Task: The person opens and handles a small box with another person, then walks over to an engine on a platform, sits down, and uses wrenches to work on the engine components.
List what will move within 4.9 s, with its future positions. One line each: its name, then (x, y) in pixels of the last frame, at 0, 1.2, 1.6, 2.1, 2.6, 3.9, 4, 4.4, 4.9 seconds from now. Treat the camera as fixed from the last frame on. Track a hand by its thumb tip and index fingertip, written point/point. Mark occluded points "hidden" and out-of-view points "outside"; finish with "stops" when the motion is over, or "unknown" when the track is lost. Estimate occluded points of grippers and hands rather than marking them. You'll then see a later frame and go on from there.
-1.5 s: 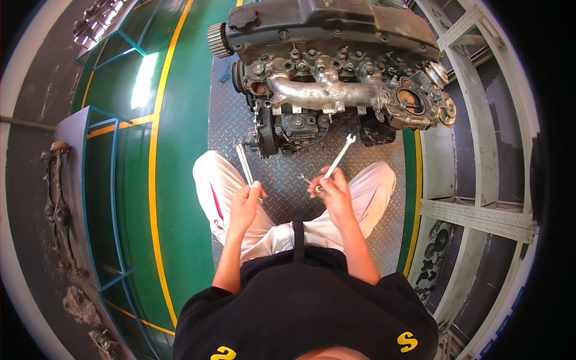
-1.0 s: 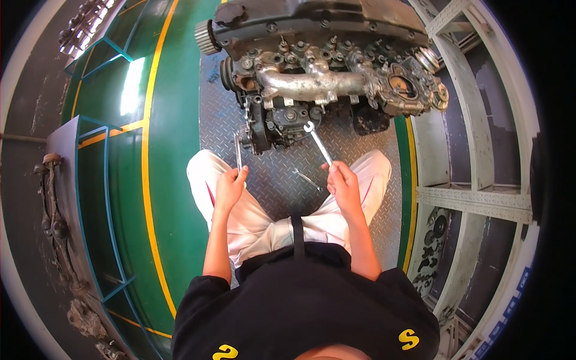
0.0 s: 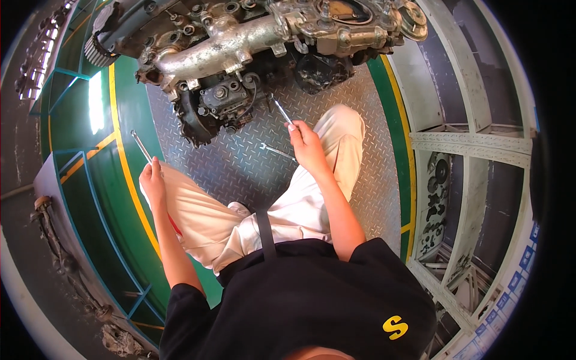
long silver combination wrench: (147, 154) (152, 165) (151, 163) (151, 164) (151, 165) (144, 168) stops
silver combination wrench: (285, 117) (285, 94) (292, 95) (268, 121) (262, 116) (366, 88) (384, 96) (454, 153) hidden
left hand: (154, 158)/(159, 173) (160, 170)/(166, 184) (161, 165)/(166, 182) (161, 168)/(165, 184) (160, 169)/(164, 185) (152, 171)/(156, 185) (152, 171)/(156, 184) (151, 172)/(155, 186) (152, 176)/(155, 188)
right hand: (292, 126)/(289, 127) (288, 103)/(291, 101) (303, 114)/(301, 114) (279, 135)/(272, 142) (277, 128)/(272, 133) (363, 113)/(355, 117) (371, 116)/(362, 121) (432, 158)/(419, 149) (500, 287)/(507, 258)

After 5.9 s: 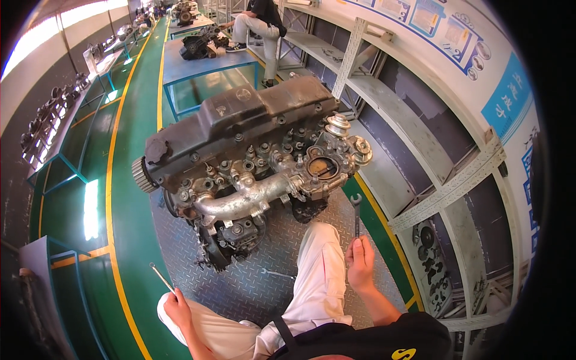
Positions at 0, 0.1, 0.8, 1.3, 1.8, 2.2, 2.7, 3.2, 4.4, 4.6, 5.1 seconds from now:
long silver combination wrench: (167, 283) (166, 282) (171, 277) (171, 278) (171, 277) (169, 277) (189, 264) (192, 254) (214, 263) (217, 265) (231, 305)
silver combination wrench: (357, 225) (352, 228) (317, 235) (248, 166) (250, 157) (251, 199) (274, 275) (265, 274) (241, 261) (236, 273) (243, 313)
left hand: (176, 289)/(179, 301) (176, 289)/(179, 300) (179, 283)/(181, 292) (180, 283)/(182, 294) (180, 284)/(182, 294) (180, 282)/(187, 292) (202, 279)/(207, 292) (209, 264)/(219, 268) (246, 286)/(232, 266) (245, 288)/(235, 274) (247, 312)/(249, 315)
right hand: (358, 240)/(354, 251) (354, 242)/(350, 253) (325, 247)/(323, 260) (251, 181)/(243, 185) (252, 170)/(246, 173) (254, 226)/(249, 227) (281, 279)/(281, 279) (272, 286)/(262, 288) (255, 289)/(238, 268) (253, 296)/(242, 287) (282, 292)/(285, 289)

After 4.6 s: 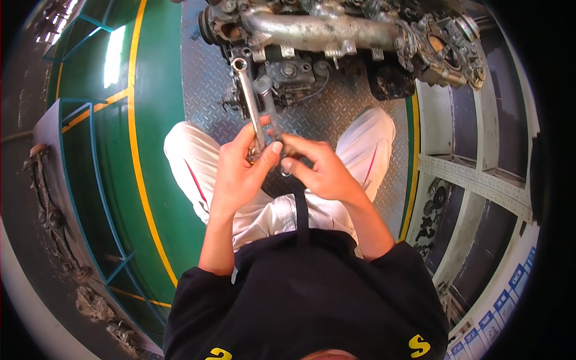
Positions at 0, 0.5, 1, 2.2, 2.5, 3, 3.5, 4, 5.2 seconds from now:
long silver combination wrench: (252, 108) (248, 164) (245, 162) (202, 169) (187, 162) (189, 142) (201, 130) (206, 127) (184, 135)
silver combination wrench: (275, 126) (258, 179) (253, 185) (204, 191) (199, 180) (206, 162) (214, 155) (218, 154) (199, 165)
silver combination wrench: (307, 143) (307, 143) (308, 142) (301, 141) (316, 129) (354, 96) (376, 84) (403, 87) outside
left hand: (280, 150)/(272, 127) (264, 178)/(264, 183) (258, 178)/(258, 188) (206, 178)/(212, 190) (186, 164)/(196, 170) (190, 146)/(201, 151) (205, 136)/(213, 144) (210, 135)/(218, 144) (190, 148)/(198, 157)
right hand: (286, 164)/(275, 147) (305, 166)/(309, 164) (311, 150)/(316, 144) (302, 148)/(300, 145) (321, 147)/(315, 136) (353, 123)/(342, 96) (370, 115)/(368, 83) (401, 129)/(410, 86) unknown

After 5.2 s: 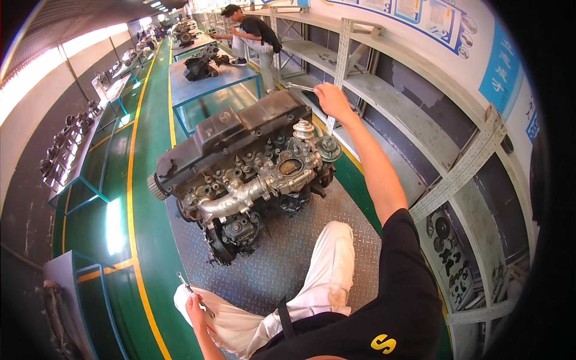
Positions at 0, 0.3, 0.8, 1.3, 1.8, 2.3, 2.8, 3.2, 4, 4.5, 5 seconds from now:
long silver combination wrench: (187, 286) (184, 298) (180, 301) (184, 305) (221, 255) (212, 248) (197, 291) (196, 298) (192, 301) stops
silver combination wrench: (203, 306) (203, 314) (203, 318) (206, 321) (244, 278) (239, 263) (299, 140) (331, 68) (313, 87) (309, 91) (309, 96)
silver combination wrench: (308, 89) (307, 92) (309, 93) (320, 93) (318, 244) (285, 275) (363, 163) (361, 89) (338, 96) (333, 100) (331, 107)
left hand: (194, 295)/(201, 301) (190, 303)/(198, 308) (186, 308)/(195, 311) (191, 311)/(200, 315) (236, 271)/(250, 273) (231, 257)/(245, 255) (206, 295)/(211, 298) (204, 303)/(208, 308) (199, 306)/(206, 312) stops
right hand: (316, 90)/(317, 91) (317, 93)/(317, 93) (320, 95)/(319, 94) (322, 93)/(321, 102) (287, 256)/(277, 260) (266, 277)/(265, 280) (350, 150)/(340, 155) (350, 76)/(344, 75) (326, 86)/(321, 86) (323, 90)/(320, 91) (322, 98)/(320, 104)

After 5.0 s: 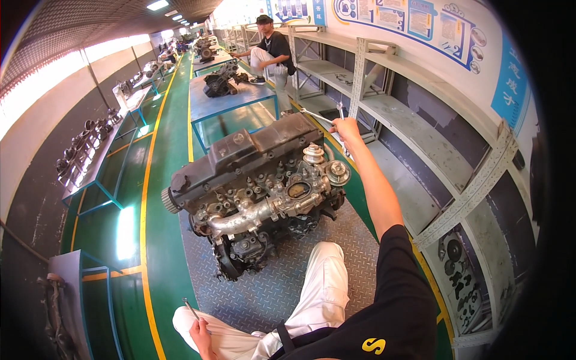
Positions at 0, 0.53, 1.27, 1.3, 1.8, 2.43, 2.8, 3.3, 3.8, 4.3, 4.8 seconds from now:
long silver combination wrench: (194, 313) (196, 312) (194, 318) (195, 318) (197, 320) (174, 338) (187, 327) (206, 310) (216, 298) (244, 290) (259, 291)
silver combination wrench: (323, 119) (324, 116) (321, 116) (322, 116) (320, 109) (321, 115) (314, 111) (290, 224) (265, 307) (297, 298) (289, 298)
silver combination wrench: (344, 130) (344, 125) (342, 126) (342, 127) (343, 117) (341, 124) (333, 120) (358, 231) hidden hidden hidden
left hand: (201, 319)/(207, 326) (202, 318)/(208, 325) (202, 323)/(208, 329) (203, 323)/(209, 329) (204, 325)/(206, 325) (190, 348)/(193, 350) (195, 332)/(198, 333) (211, 313)/(213, 323) (223, 300)/(226, 307) (251, 294)/(254, 303) (264, 290)/(272, 300)
right hand: (335, 121)/(333, 127) (336, 117)/(335, 121) (333, 119)/(332, 124) (334, 118)/(333, 124) (335, 106)/(335, 109) (334, 115)/(333, 119) (325, 112)/(327, 118) (366, 216)/(357, 228) (272, 300)/(281, 309) (299, 297)/(306, 300) (297, 314)/(303, 314)

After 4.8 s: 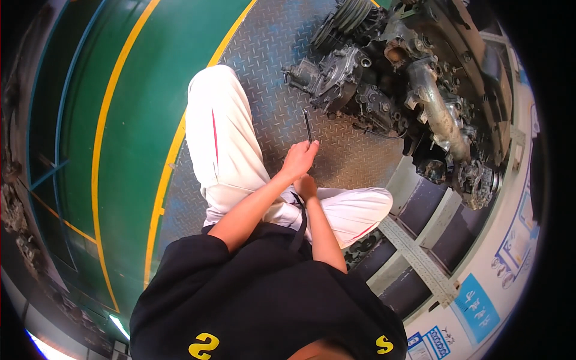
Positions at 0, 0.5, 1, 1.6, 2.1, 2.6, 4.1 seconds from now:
long silver combination wrench: (309, 132) (307, 123) (334, 43) (274, 15) (263, 14) (281, 15) (333, 33)
silver combination wrench: (313, 160) (314, 158) (316, 157) (465, 268) (470, 274) (475, 268) (402, 136)
silver combination wrench: hidden hidden (316, 178) (423, 240) (433, 242) (436, 233) (388, 170)
left hand: (317, 141)/(309, 154) (314, 133)/(301, 142) (341, 49)/(330, 60) (289, 0)/(291, 21) (279, 1)/(282, 18) (299, 9)/(301, 22) (339, 43)/(324, 50)
right hand: (296, 172)/(298, 176) (287, 175)/(289, 174) (318, 167)/(310, 174) (456, 265)/(440, 278) (458, 270)/(445, 281) (476, 257)/(450, 270) (402, 158)/(390, 155)

